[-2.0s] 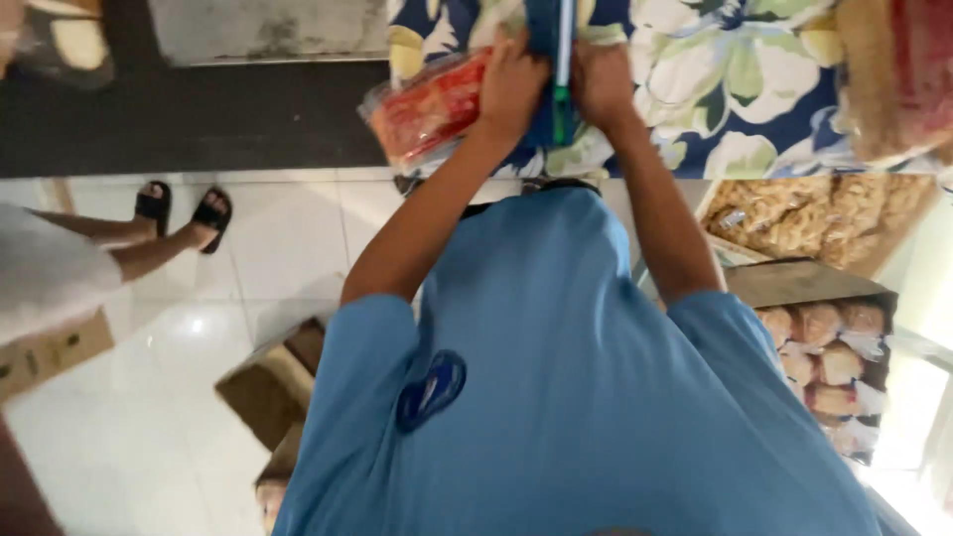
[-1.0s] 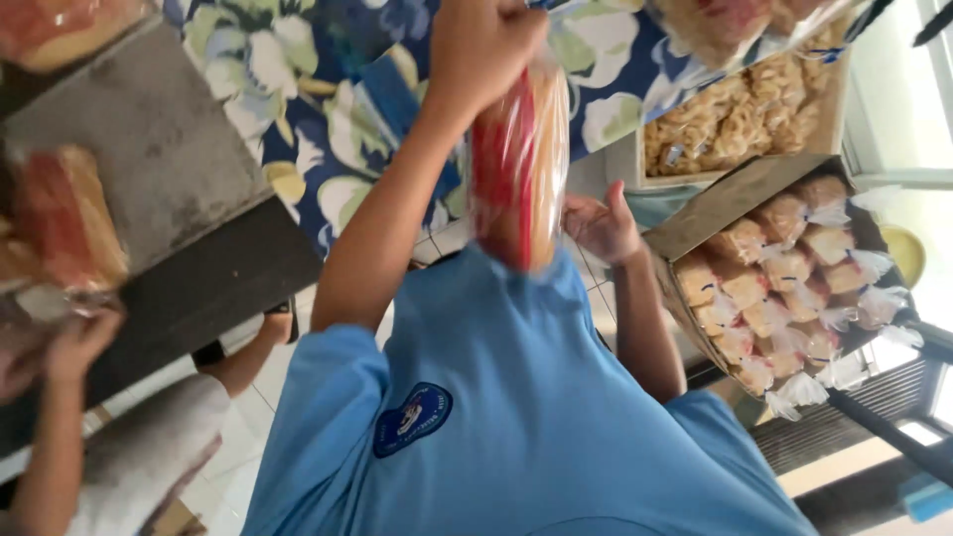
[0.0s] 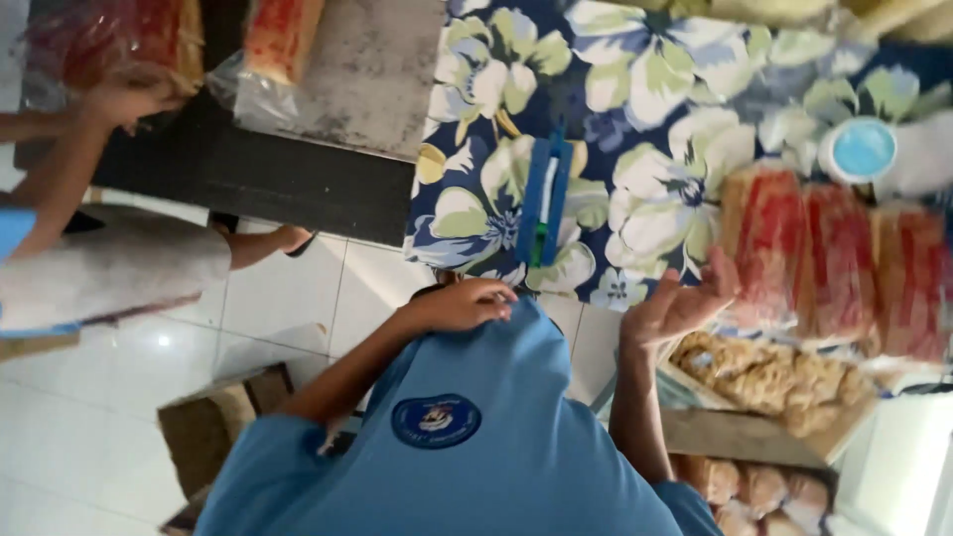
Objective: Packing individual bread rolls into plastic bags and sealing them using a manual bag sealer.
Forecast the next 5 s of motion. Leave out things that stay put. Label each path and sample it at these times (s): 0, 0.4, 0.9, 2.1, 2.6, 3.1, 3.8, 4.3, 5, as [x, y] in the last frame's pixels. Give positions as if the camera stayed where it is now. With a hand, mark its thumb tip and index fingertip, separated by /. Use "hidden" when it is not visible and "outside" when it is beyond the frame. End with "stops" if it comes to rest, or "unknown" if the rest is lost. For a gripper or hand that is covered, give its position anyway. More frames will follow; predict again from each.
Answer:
bread loaf in red-printed plastic bag: [280, 37] [280, 37] [272, 10] [374, 312] [428, 250] [442, 234] [405, 261] [384, 259] [422, 273]
left hand: [510, 310]/[520, 297] [360, 197]/[356, 192] [257, 77]/[288, 105] [364, 314]/[362, 312] [398, 246]/[390, 241] [430, 271]/[397, 203] [398, 246]/[401, 236] [382, 283]/[339, 225] [480, 262]/[460, 243]
right hand: [673, 267]/[719, 256] [474, 245]/[465, 226] [337, 179]/[328, 164] [423, 261]/[435, 255] [509, 194]/[501, 204] [540, 189]/[526, 193] [458, 210]/[454, 205] [470, 210]/[467, 206] [446, 220]/[436, 229]

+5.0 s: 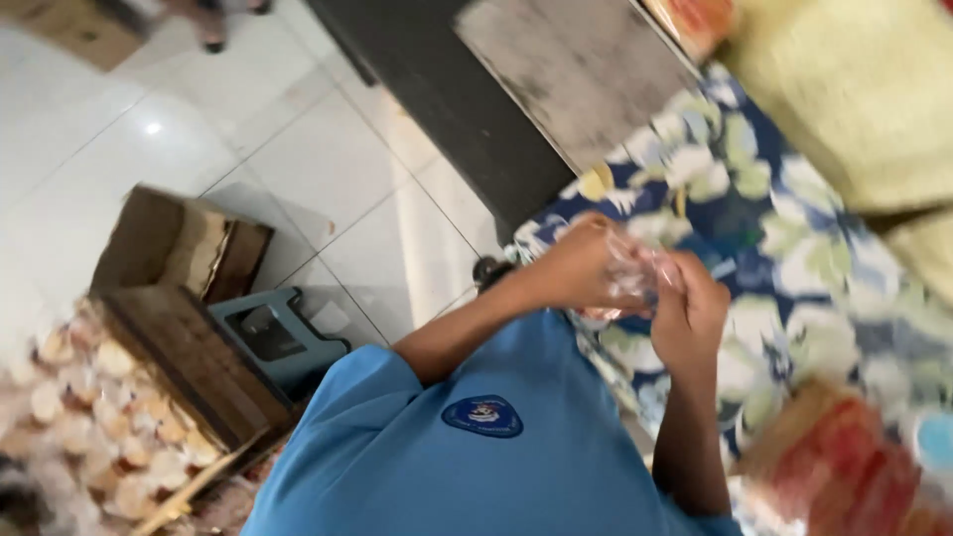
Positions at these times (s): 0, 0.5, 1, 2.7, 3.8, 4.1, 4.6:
bread loaf in red-printed plastic bag: [614, 286] [607, 270] [594, 270] [589, 157] [528, 132] [606, 193] [606, 208]
left hand: [654, 312]/[640, 282] [628, 266]/[627, 266] [632, 263]/[646, 248] [642, 158]/[647, 170] [572, 99]/[542, 77] [636, 277]/[618, 274] [686, 290]/[676, 282]
right hand: [673, 262]/[648, 260] [598, 242]/[619, 249] [577, 253]/[626, 174] [688, 206]/[678, 183] [603, 289]/[613, 248] [663, 300]/[663, 273] [689, 296]/[696, 334]

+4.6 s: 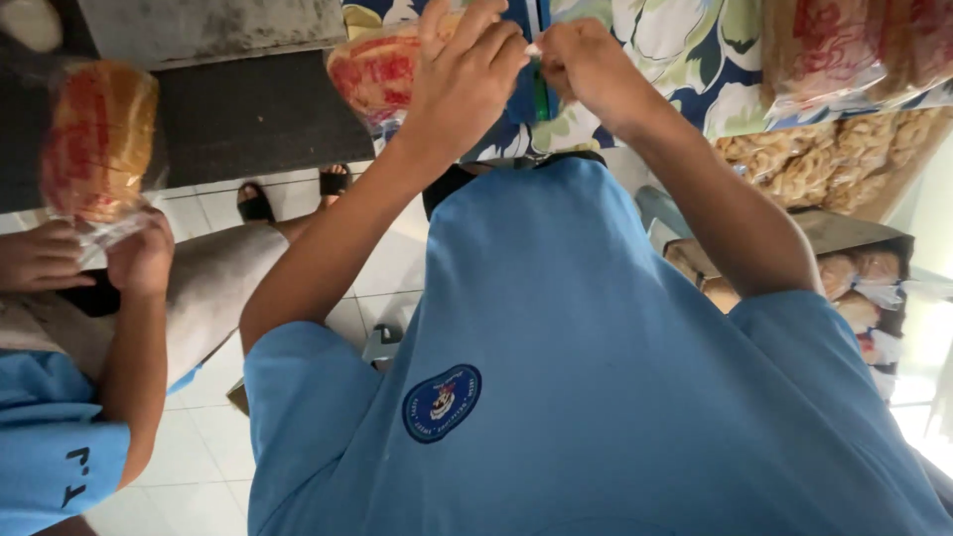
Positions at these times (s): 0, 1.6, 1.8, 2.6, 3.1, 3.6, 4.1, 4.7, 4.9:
bread loaf in red-printed plastic bag: [380, 77] [453, 93] [402, 67] [345, 74] [390, 124] [401, 140] [339, 125] [387, 118] [381, 120]
left hand: [533, 39]/[516, 45] [476, 77]/[455, 103] [335, 53]/[353, 72] [256, 28]/[266, 76] [376, 93]/[388, 93] [359, 118]/[369, 104] [407, 96]/[427, 109] [513, 53]/[504, 76] [504, 68]/[507, 73]
right hand: [543, 40]/[585, 69] [498, 73]/[487, 73] unknown

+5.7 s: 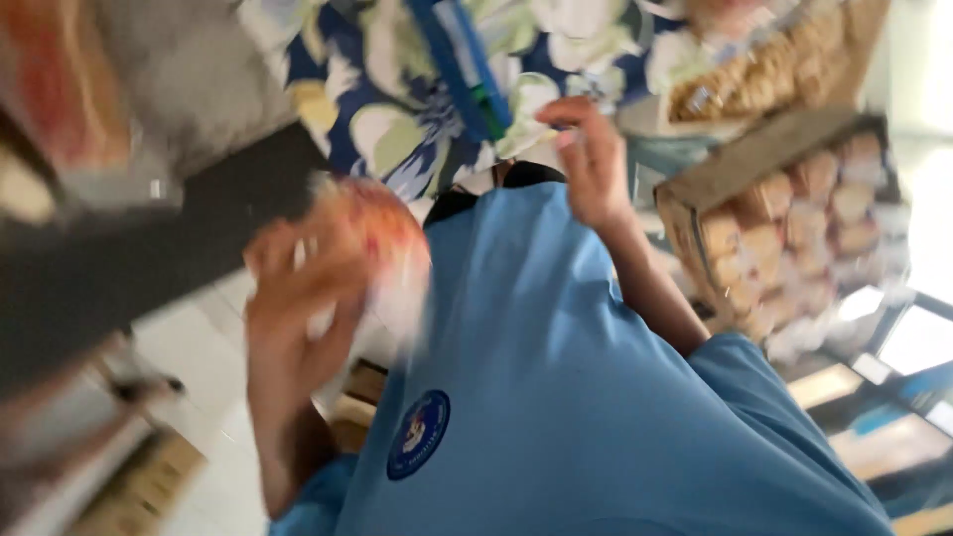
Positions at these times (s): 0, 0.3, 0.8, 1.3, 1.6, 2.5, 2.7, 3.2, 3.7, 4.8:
bread loaf in red-printed plastic bag: [372, 238] [565, 227] outside outside stops
bread loaf in red-printed plastic bag: [63, 82] [63, 82] [63, 82] [63, 82] [63, 82] [80, 166] [191, 349] [318, 296] [374, 258] [403, 218]
left hand: [368, 288]/[380, 283] [541, 155]/[573, 141] outside [540, 93]/[556, 60] [324, 225]/[324, 194] [63, 216]/[66, 194] [59, 312]/[78, 331] [253, 384]/[250, 438] [312, 292]/[290, 315] [405, 281]/[316, 259]
right hand: [576, 131]/[553, 125] [630, 154]/[561, 150] outside outside [543, 177]/[542, 181] [243, 277]/[247, 277] [206, 263]/[170, 229] [341, 365]/[209, 278] [291, 284]/[297, 305] [380, 222]/[419, 220]

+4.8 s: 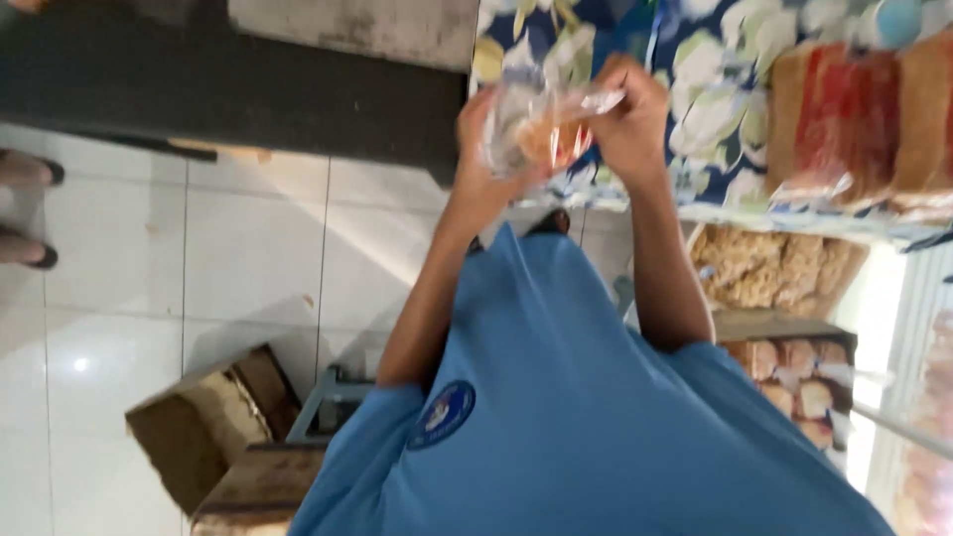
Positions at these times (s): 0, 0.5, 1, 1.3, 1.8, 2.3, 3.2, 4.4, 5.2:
bread loaf in red-printed plastic bag: [548, 137] [548, 117] [525, 129] [525, 140] [549, 145] [595, 90] [501, 216] [422, 186] [451, 221]
left hand: [546, 166]/[496, 92] [470, 58]/[514, 49] [538, 121]/[522, 89] [540, 110]/[529, 116] [527, 89]/[517, 112] [581, 52]/[565, 81] [508, 176]/[505, 162] [461, 192]/[457, 185] [450, 200]/[449, 200]
right hand: [564, 101]/[611, 108] [594, 87]/[605, 77] [552, 90]/[524, 92] [516, 93]/[515, 90] [515, 69]/[533, 84] outside [499, 172]/[460, 146] [466, 181]/[487, 186] [461, 192]/[466, 186]

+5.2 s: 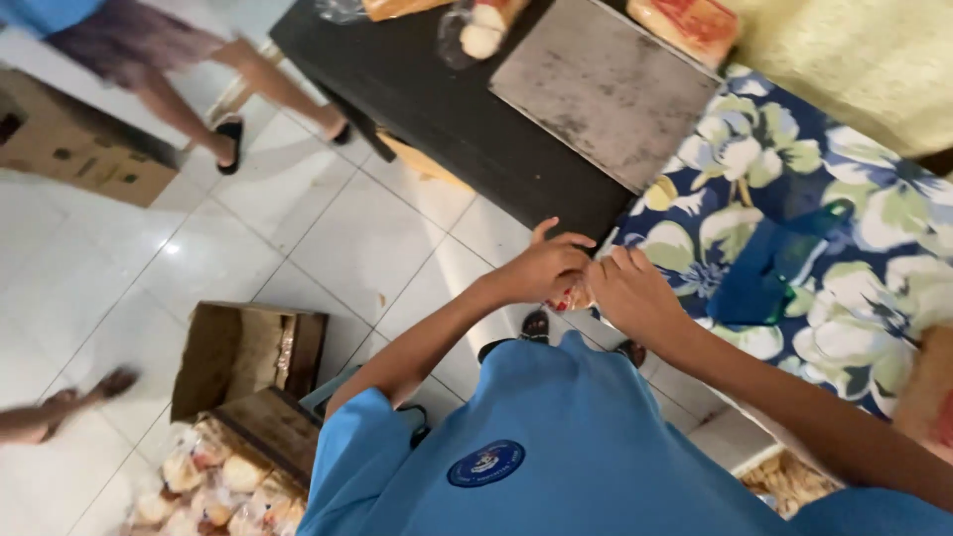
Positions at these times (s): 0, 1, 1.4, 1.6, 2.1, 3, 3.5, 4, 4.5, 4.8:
bread loaf in red-printed plastic bag: [573, 293] [644, 196] [674, 239] [697, 267] [682, 253] [633, 246] [644, 270] [581, 327] [552, 326] [663, 297]
left hand: [582, 277]/[581, 276] [687, 223]/[675, 229] [756, 277]/[741, 285] [786, 282]/[771, 283] [777, 271]/[773, 282] unknown
right hand: [596, 275]/[601, 273] [694, 232]/[695, 237] [779, 283]/[782, 292] [794, 286]/[810, 295] [795, 293]/[795, 314] [760, 292]/[766, 293] [787, 369]/[802, 351] [589, 306]/[579, 302] [600, 301]/[560, 318] [755, 327]/[686, 307]

